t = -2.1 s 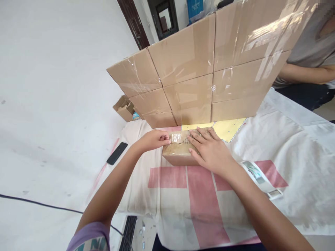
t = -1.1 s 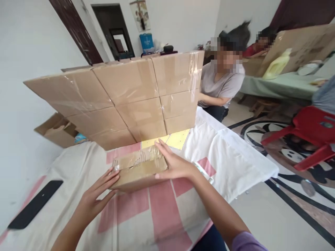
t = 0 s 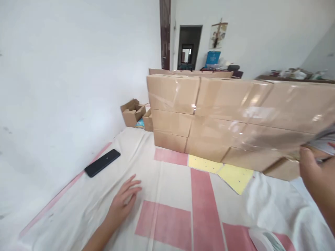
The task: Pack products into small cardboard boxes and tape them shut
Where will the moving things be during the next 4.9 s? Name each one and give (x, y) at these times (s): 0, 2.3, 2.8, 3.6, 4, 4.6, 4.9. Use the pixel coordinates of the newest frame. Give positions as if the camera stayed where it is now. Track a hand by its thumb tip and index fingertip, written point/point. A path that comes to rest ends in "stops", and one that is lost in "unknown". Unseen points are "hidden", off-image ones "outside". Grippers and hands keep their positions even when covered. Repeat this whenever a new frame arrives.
small taped cardboard box: (323, 143) (293, 165) stops
small cardboard box: (133, 114) (211, 212) (219, 227) (223, 240) (223, 237) (216, 232) (219, 235)
blue plastic packet: (140, 123) hidden outside (205, 225) (210, 228) (217, 232) (219, 234)
left hand: (134, 191)/(141, 190) (183, 239)/(170, 182) (189, 244)/(176, 186) (188, 248)/(182, 192) outside/(182, 192) (181, 239)/(176, 190) (187, 240)/(174, 187)

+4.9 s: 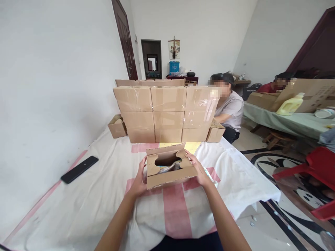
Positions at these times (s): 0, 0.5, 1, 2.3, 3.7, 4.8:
small cardboard box: (169, 167) (168, 169) (167, 170) (167, 168) (170, 168) (162, 164)
left hand: (156, 182)/(146, 158) (150, 167)/(152, 163) (150, 167)/(155, 163) (151, 172)/(152, 161) (165, 169)/(164, 162) (211, 171)/(211, 173)
right hand: (194, 162)/(185, 156) (193, 165)/(187, 157) (196, 190)/(192, 186) (190, 193)/(187, 190) (189, 191)/(186, 191) (218, 182)/(214, 183)

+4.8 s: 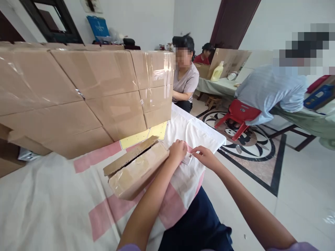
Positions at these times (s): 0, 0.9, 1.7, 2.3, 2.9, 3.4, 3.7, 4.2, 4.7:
right hand: (194, 153)/(190, 155) (186, 155)/(189, 156) (190, 157)/(197, 159) (192, 155)/(201, 159) (194, 160)/(202, 167) (192, 156)/(194, 163) stops

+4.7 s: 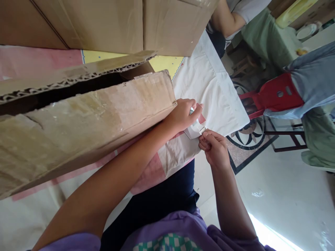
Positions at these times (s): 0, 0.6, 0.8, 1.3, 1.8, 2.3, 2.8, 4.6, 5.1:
small cardboard box: (84, 122) (84, 122) (84, 122) (84, 122) (84, 122) (84, 122) (128, 99) (128, 129) hidden
strip of clear tape: (203, 132) (204, 131) (203, 133) (151, 193) (88, 242) outside hidden (62, 157) hidden
right hand: (203, 132)/(203, 139) (198, 137)/(201, 139) (198, 136)/(200, 139) (151, 188)/(152, 182) (99, 234)/(103, 239) (133, 180)/(118, 171) (75, 114)/(33, 62) (174, 138)/(154, 106) unknown

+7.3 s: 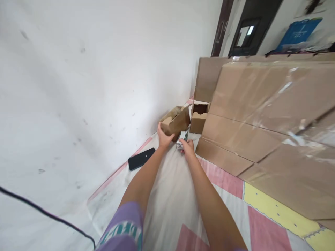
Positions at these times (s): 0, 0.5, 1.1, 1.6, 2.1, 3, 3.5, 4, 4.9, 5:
small cardboard box: (175, 122) (185, 213) hidden hidden hidden hidden hidden hidden hidden hidden
left hand: (174, 134)/(160, 122) outside/(151, 199) outside unknown

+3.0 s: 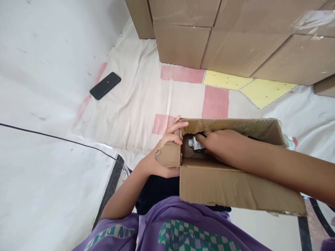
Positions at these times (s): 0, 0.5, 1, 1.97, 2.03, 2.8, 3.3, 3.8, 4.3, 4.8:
small cardboard box: (233, 166) (235, 166) (241, 166) (241, 151) (242, 153) (244, 157) (236, 136) (247, 138) (247, 145) (290, 163)
green and white spouted pouch: (197, 143) (197, 142) (203, 144) (224, 139) (224, 138) (235, 139) hidden hidden hidden hidden
left hand: (191, 174)/(184, 144) (193, 173)/(188, 130) (193, 170)/(198, 141) (192, 159)/(202, 137) (194, 159)/(203, 137) (202, 162)/(214, 123) (203, 143)/(201, 111) (196, 137)/(208, 116) (202, 130)/(221, 109) (223, 157)/(232, 130)
right hand: (208, 147)/(199, 141) (207, 147)/(200, 142) (230, 152)/(207, 147) (280, 135)/(297, 110) (280, 134)/(293, 112) (299, 154)/(316, 129) (274, 142)/(286, 112) (319, 169)/outside (275, 179)/(313, 168) (264, 165)/(294, 162)

